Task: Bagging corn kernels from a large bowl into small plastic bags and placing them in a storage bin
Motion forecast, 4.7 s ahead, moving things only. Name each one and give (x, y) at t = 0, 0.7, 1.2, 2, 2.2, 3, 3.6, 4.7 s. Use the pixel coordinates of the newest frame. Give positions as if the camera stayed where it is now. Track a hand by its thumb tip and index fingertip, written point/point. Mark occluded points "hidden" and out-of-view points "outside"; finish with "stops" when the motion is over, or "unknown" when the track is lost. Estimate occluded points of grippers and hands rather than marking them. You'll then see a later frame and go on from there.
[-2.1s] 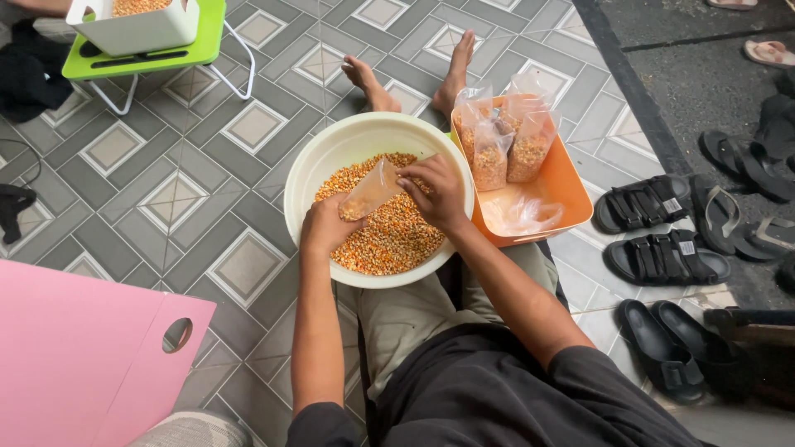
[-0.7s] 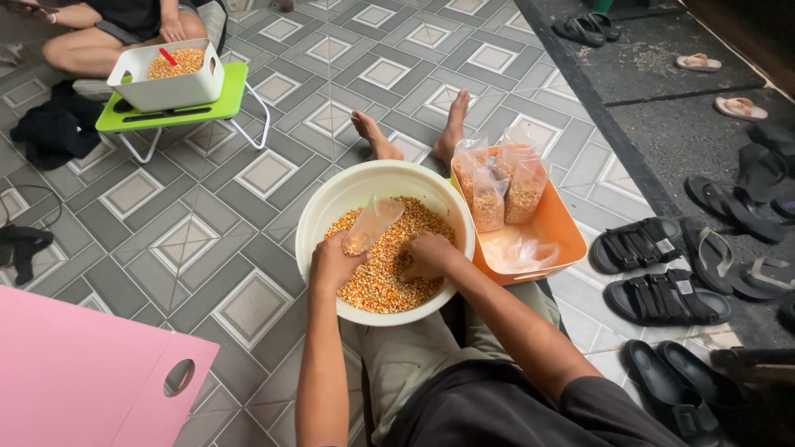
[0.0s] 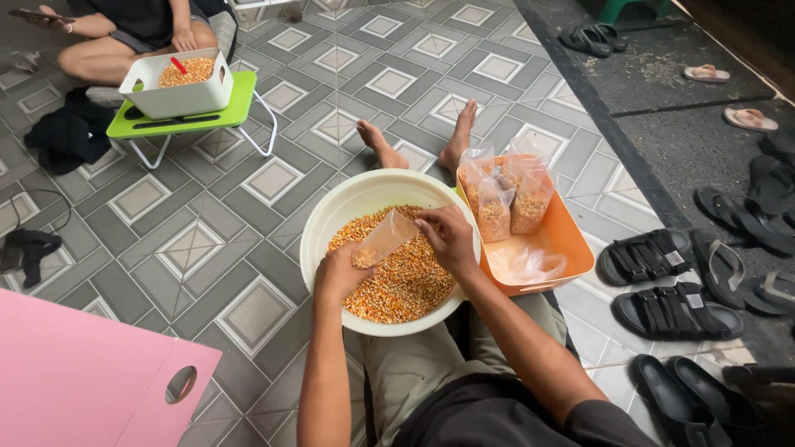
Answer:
right hand: (416, 222)/(416, 214) (410, 228)/(408, 217) (409, 232)/(400, 228) (406, 280)/(411, 271) (404, 246)/(405, 239) (415, 219)/(413, 213) (408, 226)/(404, 220) (421, 221)/(410, 207)

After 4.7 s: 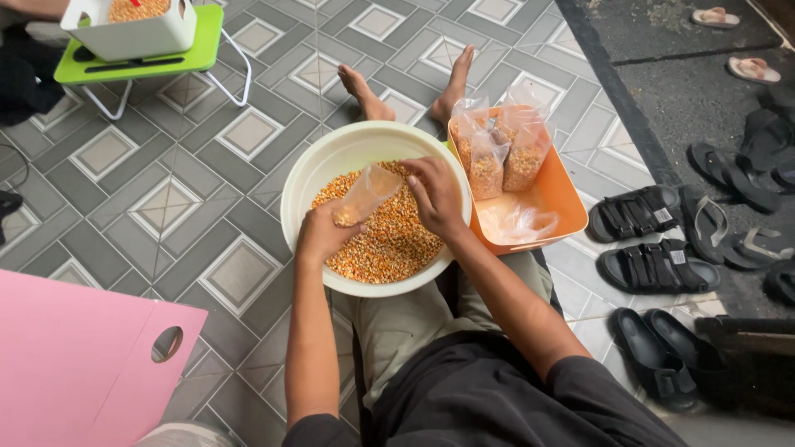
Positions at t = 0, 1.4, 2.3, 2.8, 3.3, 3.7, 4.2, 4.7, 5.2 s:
small clear plastic bag of corn kernels: (365, 196) (338, 198) (344, 198) (369, 208) (370, 208) (288, 202) (358, 199) (386, 197) (384, 199)
left hand: (368, 228)/(354, 205) (363, 231)/(347, 206) (364, 229)/(346, 212) (369, 241)/(355, 218) (371, 241)/(358, 222) (343, 220)/(321, 195) (376, 235)/(360, 210) (382, 241)/(369, 214) (379, 238)/(371, 213)
right hand: (409, 178)/(398, 162) (408, 182)/(397, 174) (394, 192)/(394, 187) (398, 195)/(400, 184) (400, 198)/(393, 181) (381, 236)/(384, 210) (396, 193)/(399, 186) (408, 185)/(410, 175) (408, 182)/(407, 177)

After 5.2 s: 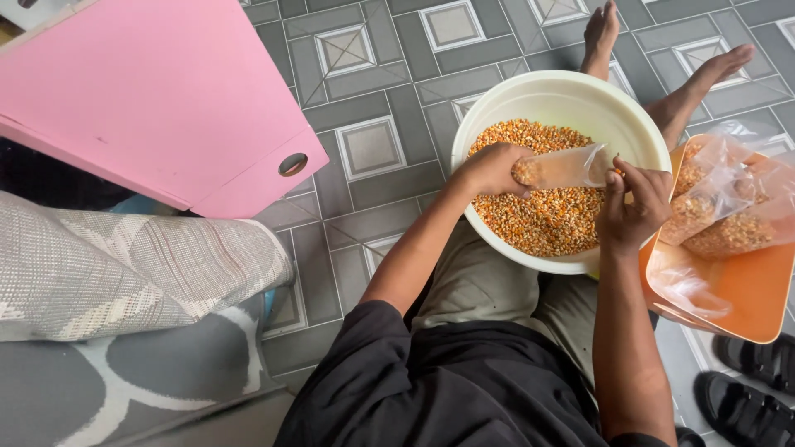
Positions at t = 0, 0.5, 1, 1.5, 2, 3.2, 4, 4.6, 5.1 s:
small clear plastic bag of corn kernels: (559, 168) (556, 147) (546, 141) (556, 167) (550, 169) (542, 167) (473, 111) (539, 149) (544, 165)
left hand: (525, 200)/(534, 172) (535, 188)/(536, 155) (535, 182)/(532, 146) (523, 199)/(526, 171) (522, 197)/(524, 172) (524, 198)/(524, 171) (512, 157)/(504, 123) (531, 183)/(514, 158) (527, 197)/(518, 167)
right hand: (615, 167)/(617, 162) (615, 166)/(618, 160) (552, 203)/(554, 196) (623, 175)/(628, 174) (634, 180)/(623, 167) (595, 178)/(606, 171) (529, 220)/(533, 211) (602, 167)/(610, 162) (604, 173)/(622, 162)

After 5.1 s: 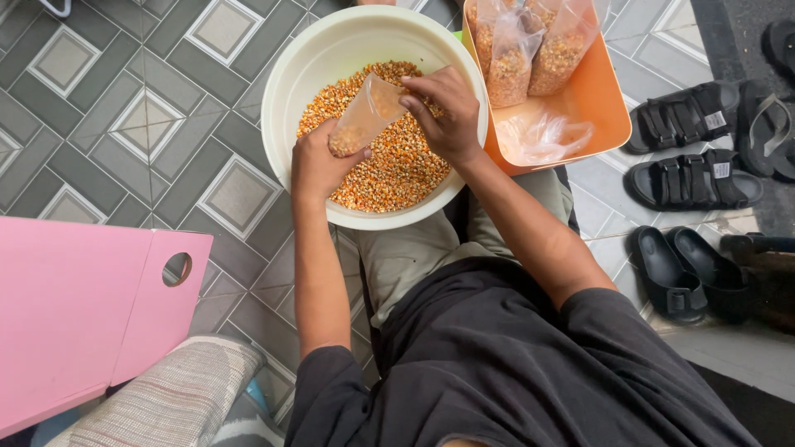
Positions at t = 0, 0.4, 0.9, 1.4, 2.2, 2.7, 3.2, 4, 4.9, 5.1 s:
small clear plastic bag of corn kernels: (366, 117) (367, 118) (365, 117) (271, 102) (367, 117) (368, 117) (252, 117) (365, 117) (339, 104) (358, 107)
left hand: (374, 155)/(347, 134) (372, 155)/(350, 131) (374, 156)/(350, 134) (322, 124)/(303, 107) (371, 158)/(351, 141) (372, 157)/(350, 137) (315, 138)/(298, 108) (368, 163)/(358, 135) (358, 141)/(339, 111) (360, 148)/(345, 119)
right hand: (400, 100)/(405, 80) (396, 106)/(399, 84) (403, 108)/(391, 84) (398, 167)/(405, 153) (400, 99)/(402, 84) (410, 91)/(402, 73) (394, 167)/(399, 156) (394, 105)/(396, 79) (389, 93)/(391, 85) (401, 95)/(402, 83)

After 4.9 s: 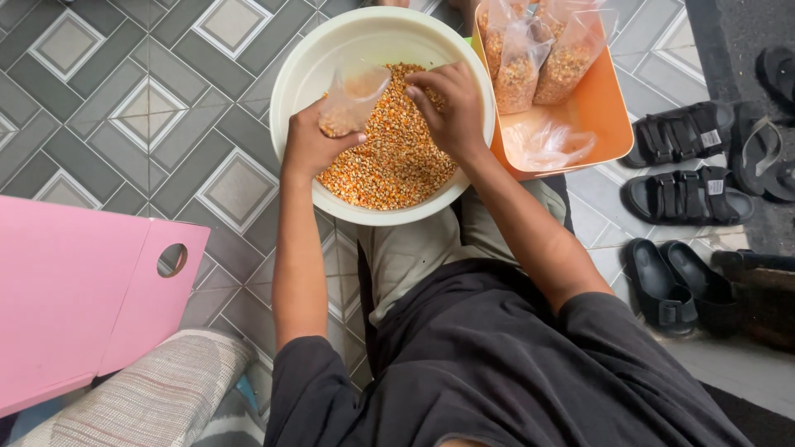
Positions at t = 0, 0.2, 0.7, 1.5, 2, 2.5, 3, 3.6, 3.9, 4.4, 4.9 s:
small clear plastic bag of corn kernels: (352, 101) (370, 104) (373, 112) (338, 100) (375, 116) (359, 108) (362, 106) (368, 107) (377, 114) (377, 114) (371, 107)
left hand: (368, 138)/(351, 107) (369, 146)/(355, 116) (369, 150)/(359, 119) (363, 132)/(342, 105) (368, 151)/(357, 123) (372, 145)/(356, 118) (368, 145)/(352, 118) (368, 149)/(355, 119) (373, 155)/(363, 124) (374, 155)/(365, 124) (370, 148)/(358, 116)
right hand: (404, 92)/(405, 84) (416, 94)/(418, 82) (422, 106)/(409, 82) (406, 98)/(406, 90) (409, 108)/(413, 89) (417, 109)/(414, 94) (401, 138)/(404, 136) (420, 84)/(419, 79) (416, 99)/(413, 87) (413, 97)/(409, 82) (442, 77)/(424, 63)

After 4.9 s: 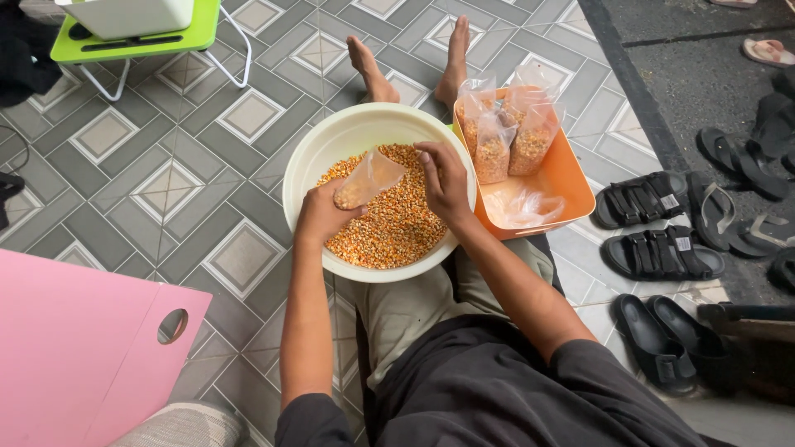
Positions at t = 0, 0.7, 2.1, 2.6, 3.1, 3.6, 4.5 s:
right hand: (427, 153)/(412, 143) (395, 189)/(394, 187) (401, 226)/(403, 218) (407, 159)/(407, 151) (407, 167)/(399, 156) (400, 233)/(402, 220) (406, 164)/(401, 156)

